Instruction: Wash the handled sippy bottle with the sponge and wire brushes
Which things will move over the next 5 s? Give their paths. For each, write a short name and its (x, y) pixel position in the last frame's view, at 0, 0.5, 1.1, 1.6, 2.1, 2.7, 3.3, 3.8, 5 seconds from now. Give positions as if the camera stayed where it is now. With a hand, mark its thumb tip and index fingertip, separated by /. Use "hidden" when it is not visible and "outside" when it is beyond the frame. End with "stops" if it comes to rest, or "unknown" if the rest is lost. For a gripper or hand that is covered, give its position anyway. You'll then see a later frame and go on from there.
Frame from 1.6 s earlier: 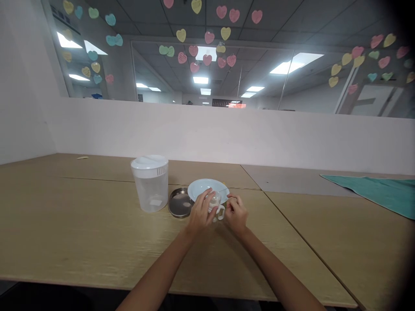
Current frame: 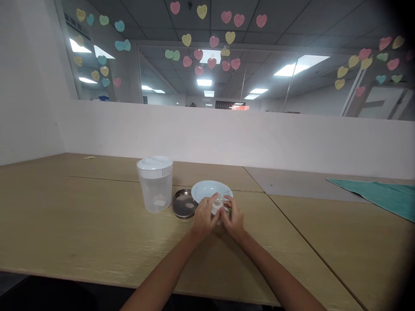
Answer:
clear dome bottle cap: (219, 200) (219, 201) (220, 201) (221, 203) (220, 203) (234, 193) (231, 195) (226, 197) (205, 193)
left hand: (219, 210)/(218, 195) (222, 216)/(213, 192) (223, 220)/(213, 193) (223, 221)/(214, 194) (224, 222)/(214, 194) (224, 221)/(216, 195) (224, 220)/(218, 197) (223, 220)/(217, 199) (224, 217)/(220, 197)
right hand: (223, 208)/(224, 197) (219, 210)/(221, 196) (219, 209)/(220, 198) (219, 209)/(218, 205) (218, 211)/(219, 198) (232, 201)/(238, 189) (230, 200)/(234, 188) (228, 201)/(230, 191) (226, 198)/(221, 199)

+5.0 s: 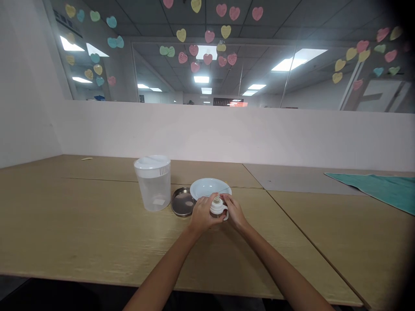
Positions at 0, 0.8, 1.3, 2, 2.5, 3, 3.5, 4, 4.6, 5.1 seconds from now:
white screw collar ring: (217, 206) (216, 207) (215, 204) (215, 203) (215, 202) (240, 182) (245, 182) (240, 185) (230, 192) (224, 194)
silicone nipple with straw: (217, 200) (216, 201) (215, 198) (215, 197) (215, 198) (245, 179) (251, 179) (246, 183) (231, 192) (227, 190)
left hand: (223, 214)/(218, 194) (221, 217)/(215, 192) (219, 215)/(209, 188) (221, 215)/(212, 188) (221, 215)/(209, 187) (224, 215)/(211, 188) (224, 215)/(214, 190) stops
right hand: (225, 195)/(220, 197) (219, 203)/(219, 200) (217, 204)/(220, 189) (221, 202)/(226, 186) (216, 204)/(215, 193) (246, 182)/(237, 181) (251, 181)/(245, 182) (243, 185)/(243, 185) (227, 196)/(231, 188) (225, 196)/(224, 194)

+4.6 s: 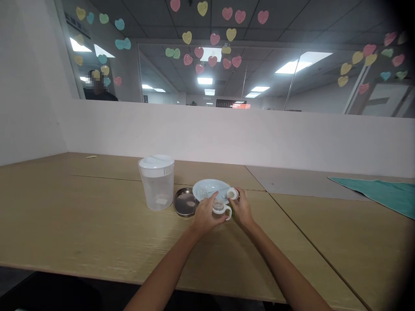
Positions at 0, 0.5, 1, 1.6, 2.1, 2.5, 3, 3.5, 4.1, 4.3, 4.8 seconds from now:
white screw collar ring: (232, 194) (227, 195) (233, 191) (234, 194) (234, 195) (235, 193) (235, 194) (228, 198) (217, 196) stops
silicone nipple with straw: (234, 194) (230, 192) (237, 189) (236, 193) (236, 194) (237, 193) hidden hidden (210, 197) stops
left hand: (226, 217)/(218, 192) (226, 216)/(219, 193) (226, 216)/(219, 193) (227, 217)/(220, 193) (227, 216)/(219, 193) (227, 216)/(219, 193) (228, 217)/(220, 193) (223, 214)/(215, 190) (170, 190)/(141, 187) stops
right hand: (229, 197)/(233, 189) (227, 197)/(226, 195) (233, 193)/(234, 188) (231, 195)/(234, 192) (232, 196)/(235, 193) (235, 198)/(227, 188) (233, 198)/(230, 187) (229, 199)/(226, 193) (233, 197)/(228, 196) (221, 208)/(219, 200) (220, 209)/(218, 202)

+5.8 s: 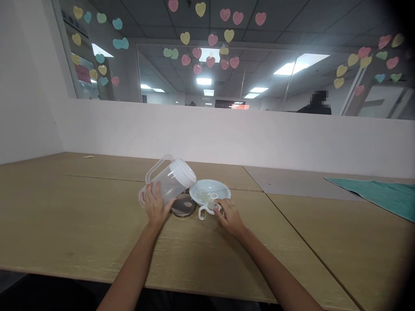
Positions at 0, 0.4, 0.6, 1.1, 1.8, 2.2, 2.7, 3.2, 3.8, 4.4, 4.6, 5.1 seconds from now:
silicone nipple with straw: (206, 197) (206, 197) (206, 197) (206, 197) (206, 197) (206, 197) (206, 197) (206, 197) (206, 197) (206, 197) (203, 194) (192, 186)
translucent pitcher with white lid: (169, 183) (171, 184) (167, 179) (179, 181) (166, 176) (160, 178) (155, 182) stops
yellow sponge brush with green handle: hidden hidden hidden hidden hidden hidden hidden (230, 205) (237, 196) (242, 191) (245, 191) (244, 183)
left hand: (176, 196)/(159, 182) (178, 197)/(161, 182) (175, 194)/(150, 182) (180, 201)/(157, 184) (174, 193)/(145, 183) (170, 191)/(142, 184) (167, 191)/(138, 187) (166, 191)/(138, 188) (195, 195)/(197, 194) (204, 196)/(206, 199) (198, 197)/(203, 193) (193, 188)/(194, 189)
right hand: (216, 209)/(214, 202) (216, 209)/(214, 203) (215, 209)/(214, 203) (215, 209)/(214, 202) (219, 206)/(217, 197) (222, 203)/(220, 197) (232, 201)/(234, 193) (231, 209)/(230, 200) (242, 205)/(241, 197) (243, 203)/(244, 193) (247, 203)/(250, 194) (247, 197)/(246, 192)

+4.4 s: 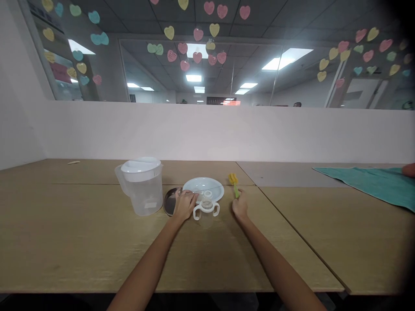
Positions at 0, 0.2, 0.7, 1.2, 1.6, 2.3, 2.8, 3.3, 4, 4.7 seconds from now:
silicone nipple with straw: (200, 195) (196, 193) (185, 186) (189, 188) (187, 188) (189, 189) (186, 186) (180, 184) (174, 184) (176, 189)
yellow sponge brush with green handle: (235, 187) (238, 186) (236, 179) (209, 187) (203, 190) (214, 181) (210, 185) (205, 193) (205, 191) (217, 189)
left hand: (197, 195)/(200, 198) (191, 196)/(197, 192) (186, 188)/(188, 188) (188, 189)/(192, 192) (187, 189)/(191, 193) (187, 190)/(191, 191) (188, 190)/(187, 188) (181, 187)/(183, 187) (175, 186)/(177, 184) (180, 189)/(178, 192)
right hand: (237, 199)/(238, 188) (240, 198)/(243, 189) (240, 193)/(239, 187) (222, 194)/(219, 195) (218, 197)/(214, 194) (226, 192)/(223, 188) (225, 195)/(218, 190) (224, 198)/(215, 194) (223, 197)/(215, 192) (231, 195)/(226, 191)

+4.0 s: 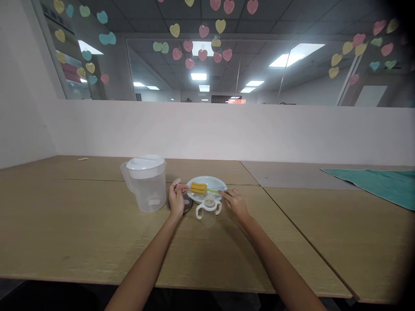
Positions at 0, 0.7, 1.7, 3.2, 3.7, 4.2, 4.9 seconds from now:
clear dome bottle cap: (199, 193) (199, 193) (199, 193) (199, 193) (199, 193) (195, 189) (190, 179)
yellow sponge brush with green handle: (207, 190) (220, 188) (214, 191) (213, 193) (214, 191) (207, 192) (205, 184)
left hand: (178, 184)/(180, 182) (182, 187)/(181, 190) (183, 193)/(185, 194) (186, 192)/(186, 192) (186, 193)/(186, 193) (186, 192)/(186, 194) (189, 190)/(184, 178)
right hand: (226, 196)/(218, 191) (234, 195)/(229, 190) (230, 198)/(223, 194) (231, 199)/(221, 194) (229, 197)/(224, 195) (220, 197)/(218, 194) (226, 191)/(225, 186)

